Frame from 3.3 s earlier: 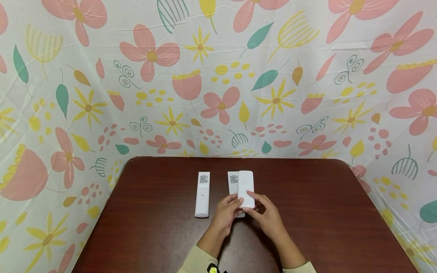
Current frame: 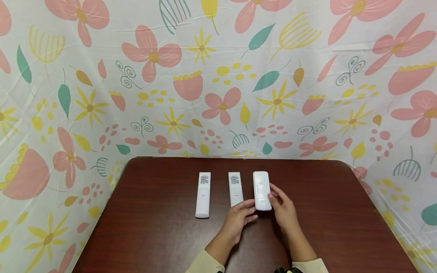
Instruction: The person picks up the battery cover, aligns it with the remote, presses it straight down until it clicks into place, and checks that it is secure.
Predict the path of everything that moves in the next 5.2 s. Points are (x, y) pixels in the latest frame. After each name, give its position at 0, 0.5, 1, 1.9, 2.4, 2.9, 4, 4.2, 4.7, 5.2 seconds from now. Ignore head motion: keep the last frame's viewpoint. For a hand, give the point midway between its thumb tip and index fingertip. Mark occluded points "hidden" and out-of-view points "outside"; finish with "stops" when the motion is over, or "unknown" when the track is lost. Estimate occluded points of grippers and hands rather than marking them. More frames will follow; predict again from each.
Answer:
left hand: (262, 205) (265, 208) (269, 210) (271, 213) (273, 214) (274, 215) (273, 216) (273, 217) (273, 219) (268, 218)

